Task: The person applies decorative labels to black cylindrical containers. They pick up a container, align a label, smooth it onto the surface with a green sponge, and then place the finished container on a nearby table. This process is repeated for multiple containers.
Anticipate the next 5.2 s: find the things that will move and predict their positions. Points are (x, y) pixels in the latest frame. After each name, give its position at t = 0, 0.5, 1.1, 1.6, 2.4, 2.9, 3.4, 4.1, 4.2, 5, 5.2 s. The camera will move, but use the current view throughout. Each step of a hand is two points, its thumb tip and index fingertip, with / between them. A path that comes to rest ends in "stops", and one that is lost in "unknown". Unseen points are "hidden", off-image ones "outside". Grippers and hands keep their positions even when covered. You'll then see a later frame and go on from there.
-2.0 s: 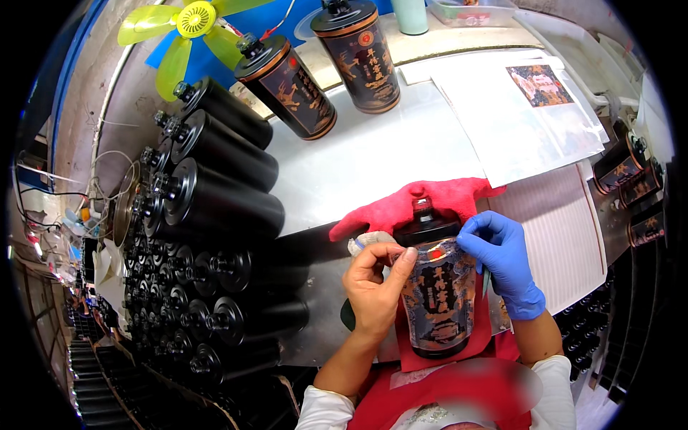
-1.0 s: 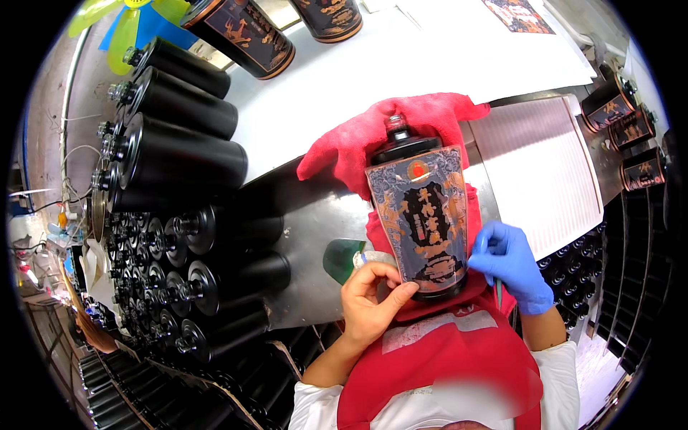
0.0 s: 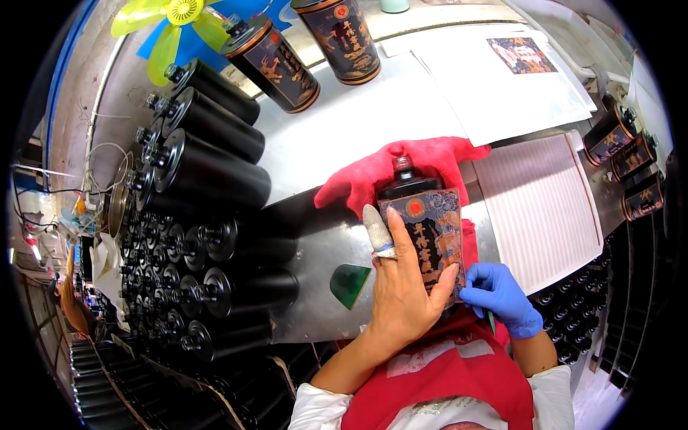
green smoothing pad: (491, 319) (493, 316) (466, 241) (466, 237) (454, 235) (487, 299) (460, 345) (461, 289) (462, 298) (465, 342) (465, 352)
left hand: (447, 266)/(386, 213) (432, 257)/(376, 202) (423, 211)/(364, 174) (425, 205)/(363, 166) (407, 236)/(366, 190) (403, 270)/(374, 220) (417, 268)/(373, 214) (423, 257)/(370, 206) (438, 259)/(382, 200) (436, 324)/(384, 260) (418, 309)/(395, 268)
right hand: (460, 294)/(467, 296) (463, 289)/(464, 283) (439, 198)/(444, 200) (444, 188)/(448, 192) (433, 180)/(437, 193) (451, 274)/(448, 235) (435, 327)/(453, 251) (436, 260)/(452, 181) (425, 279)/(442, 196) (436, 323)/(464, 243) (437, 332)/(467, 250)

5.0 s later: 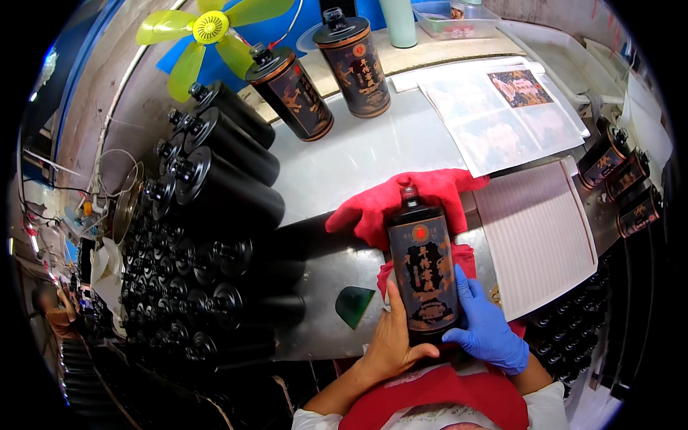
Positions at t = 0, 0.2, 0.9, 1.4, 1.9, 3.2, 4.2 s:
black cylindrical bottle: (424, 273) (425, 269) (435, 261) (429, 263) (405, 268) (406, 275) (415, 272)
ornate black and gold label: (425, 273) (429, 271) (458, 256) (443, 259) (385, 267) (390, 278) (417, 276)
left hand: (436, 341)/(388, 281) (418, 328)/(398, 289) (449, 328)/(451, 320) (433, 330)/(399, 308) (399, 329)/(362, 283) (406, 321)/(399, 282) (418, 330)/(369, 287)
right hand: (436, 340)/(462, 266) (436, 349)/(465, 273) (470, 329)/(475, 285) (453, 328)/(455, 297) (410, 347)/(418, 306) (440, 362)/(413, 334) (448, 287)/(449, 241)

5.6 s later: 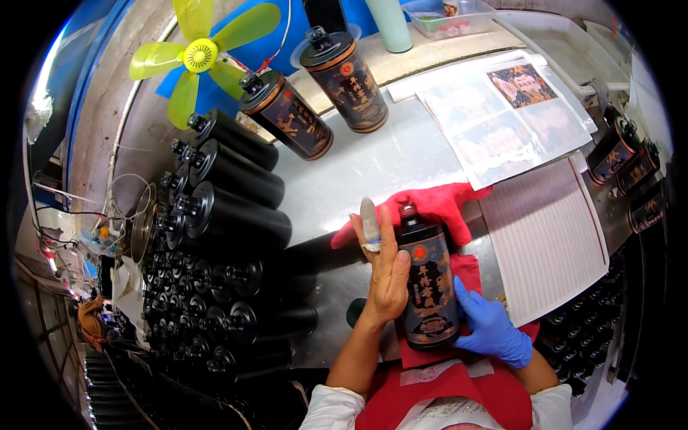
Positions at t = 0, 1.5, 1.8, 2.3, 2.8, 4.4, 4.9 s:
green smoothing pad: (355, 313) (355, 313) (355, 313) (355, 313) (355, 313) (373, 302) (384, 281)
green smoothing pad: hidden hidden hidden hidden hidden (462, 306) (473, 263)
left hand: (404, 252)/(385, 209) (399, 248)/(386, 208) (415, 275)/(396, 228) (414, 292)/(407, 246) (414, 303)/(388, 254) (378, 288)/(360, 278) (383, 267)/(373, 260)
right hand: (446, 339)/(456, 276) (435, 250)/(439, 218) (441, 290)/(449, 230) (446, 323)/(458, 259) (452, 341)/(459, 272) (457, 309)/(463, 287) (475, 250)/(477, 232)

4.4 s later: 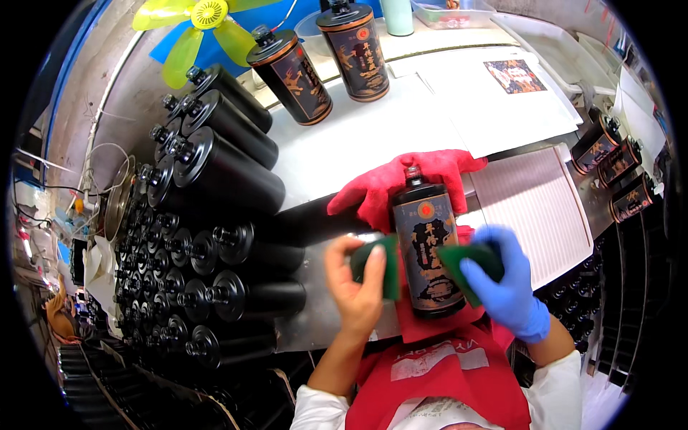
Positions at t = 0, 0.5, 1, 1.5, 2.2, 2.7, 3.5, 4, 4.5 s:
ornate black and gold label: (430, 250) (430, 250) (430, 250) (430, 250) (430, 250) (426, 252) (454, 248) (449, 252) (439, 250)
green smoothing pad: (376, 267) (383, 247) (390, 269) (402, 279) (358, 291) (353, 297) stops
green smoothing pad: (469, 269) (471, 232) (470, 250) (458, 262) (465, 324) (443, 283) (472, 191) (458, 200) (542, 288)
left hand: (379, 253)/(360, 242) (381, 235)/(370, 228) (386, 258)/(373, 252) (398, 271)/(384, 263) (356, 288)/(342, 278) (420, 304)/(408, 267) (449, 310)/(427, 283) (452, 311)/(417, 282) (417, 314)/(383, 280)
right hand: (464, 272)/(468, 248) (472, 219)/(474, 203) (471, 240)/(473, 219) (466, 256)/(472, 232) (474, 323)/(473, 315) (461, 280)/(460, 277) (472, 213)/(476, 202) (461, 217)/(459, 199) (554, 281)/(551, 273)

